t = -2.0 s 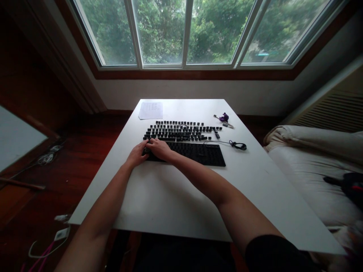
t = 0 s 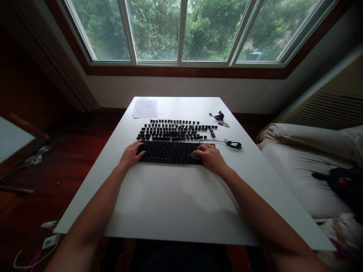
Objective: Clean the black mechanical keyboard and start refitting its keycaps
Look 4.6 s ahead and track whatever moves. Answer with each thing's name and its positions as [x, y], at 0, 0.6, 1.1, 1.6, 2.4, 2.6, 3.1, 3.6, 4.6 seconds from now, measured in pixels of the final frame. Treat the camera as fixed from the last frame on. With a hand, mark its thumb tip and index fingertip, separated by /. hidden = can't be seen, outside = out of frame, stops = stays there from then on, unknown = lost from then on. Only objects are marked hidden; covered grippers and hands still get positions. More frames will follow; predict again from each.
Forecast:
gray cleaning cloth: [196, 156] [195, 162] [195, 160] [212, 154] [210, 161] [209, 160] [209, 158] [215, 152] [138, 150]
left hand: [144, 151]/[144, 144] [144, 151]/[144, 144] [144, 151]/[144, 144] [145, 151]/[143, 144] [154, 163]/[155, 146] [155, 163]/[156, 146] [155, 162]/[156, 146] [154, 163]/[155, 146] [140, 154]/[140, 144]
right hand: [203, 155]/[193, 153] [197, 161]/[191, 164] [200, 159]/[190, 162] [210, 150]/[206, 148] [208, 160]/[205, 160] [206, 158]/[201, 155] [208, 156]/[205, 154] [221, 151]/[213, 149] [144, 148]/[138, 145]

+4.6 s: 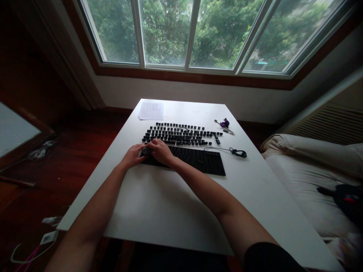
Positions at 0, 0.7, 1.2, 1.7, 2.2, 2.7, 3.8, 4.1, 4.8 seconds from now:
gray cleaning cloth: [146, 153] [183, 157] [222, 159] [162, 156] [153, 158] [193, 162] [146, 162] [164, 166] [234, 172]
right hand: [152, 151]/[147, 149] [189, 159]/[181, 156] [229, 161]/[220, 157] [165, 156]/[161, 153] [156, 156]/[150, 156] [198, 161]/[190, 160] [148, 160]/[141, 158] [167, 164]/[160, 163] [237, 170]/[229, 166]

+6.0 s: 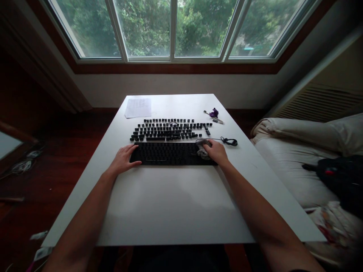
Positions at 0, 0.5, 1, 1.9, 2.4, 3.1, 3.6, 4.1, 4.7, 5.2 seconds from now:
gray cleaning cloth: [202, 149] [198, 154] [163, 142] [144, 145] [180, 146] [178, 142] [135, 144] [173, 142] [218, 139] [224, 129]
black mechanical keyboard: [172, 153] [168, 155] [164, 153] [162, 154] [161, 153] [158, 153] [161, 156] [161, 156] [163, 155] [166, 149]
left hand: [140, 162]/[138, 146] [139, 162]/[136, 146] [137, 161]/[134, 145] [135, 159]/[131, 144] [135, 160]/[131, 145] [135, 160]/[131, 145] [134, 162]/[130, 145] [135, 162]/[131, 147] [136, 160]/[132, 146] [136, 157]/[133, 144]
right hand: [204, 145]/[204, 143] [197, 151]/[195, 149] [162, 140]/[158, 136] [144, 146]/[141, 145] [181, 146]/[176, 145] [174, 140]/[171, 140] [132, 143]/[132, 143] unknown

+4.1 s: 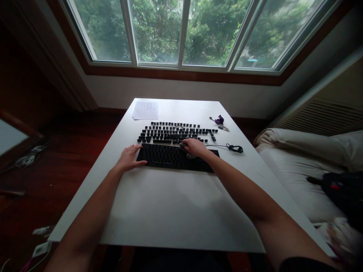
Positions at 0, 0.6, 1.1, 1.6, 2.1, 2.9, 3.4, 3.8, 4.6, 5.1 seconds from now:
gray cleaning cloth: [182, 145] [226, 145] [232, 136] hidden hidden [211, 122] stops
black mechanical keyboard: [179, 157] [181, 156] [183, 150] [184, 142] [185, 142] [190, 148] stops
long black keycap: [214, 139] [214, 139] [214, 139] [214, 139] [214, 139] hidden hidden [217, 139] [221, 154] [219, 158]
left hand: [146, 162]/[143, 147] [147, 160]/[143, 146] [148, 157]/[144, 144] [149, 154]/[146, 141] [149, 154]/[146, 141] [157, 155]/[157, 145] [190, 169]/[195, 159] [188, 162]/[191, 154] [185, 162]/[189, 155] [184, 163]/[188, 155]

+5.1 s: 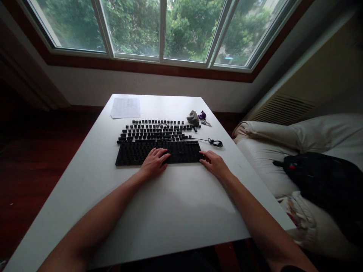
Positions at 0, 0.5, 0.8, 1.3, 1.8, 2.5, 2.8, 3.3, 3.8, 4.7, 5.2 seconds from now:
small black keycap: [190, 137] [190, 137] [190, 137] [190, 137] [190, 137] [190, 137] [190, 137] [190, 136] [198, 138] [199, 156] [198, 157]
right hand: [201, 160]/[199, 153] [205, 160]/[201, 153] [205, 160]/[201, 153] [205, 160]/[199, 154] [204, 161]/[199, 155] [197, 139]/[196, 139] [191, 137]/[191, 134] [190, 136]/[190, 134] [197, 138]/[196, 136] [200, 160]/[198, 157] [200, 159]/[198, 157]

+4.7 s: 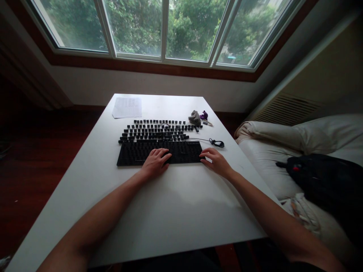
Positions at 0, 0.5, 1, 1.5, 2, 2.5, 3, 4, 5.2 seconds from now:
wide black keycap: [186, 137] [186, 137] [186, 137] [186, 137] [186, 137] [187, 136] [190, 135] [199, 159] [195, 161]
right hand: [202, 160]/[199, 157] [201, 160]/[199, 158] [202, 161]/[199, 159] [198, 148]/[196, 149] [187, 138]/[187, 136] [189, 139]/[187, 137] [193, 138]/[191, 135] [199, 162]/[195, 160] [196, 163]/[194, 162]

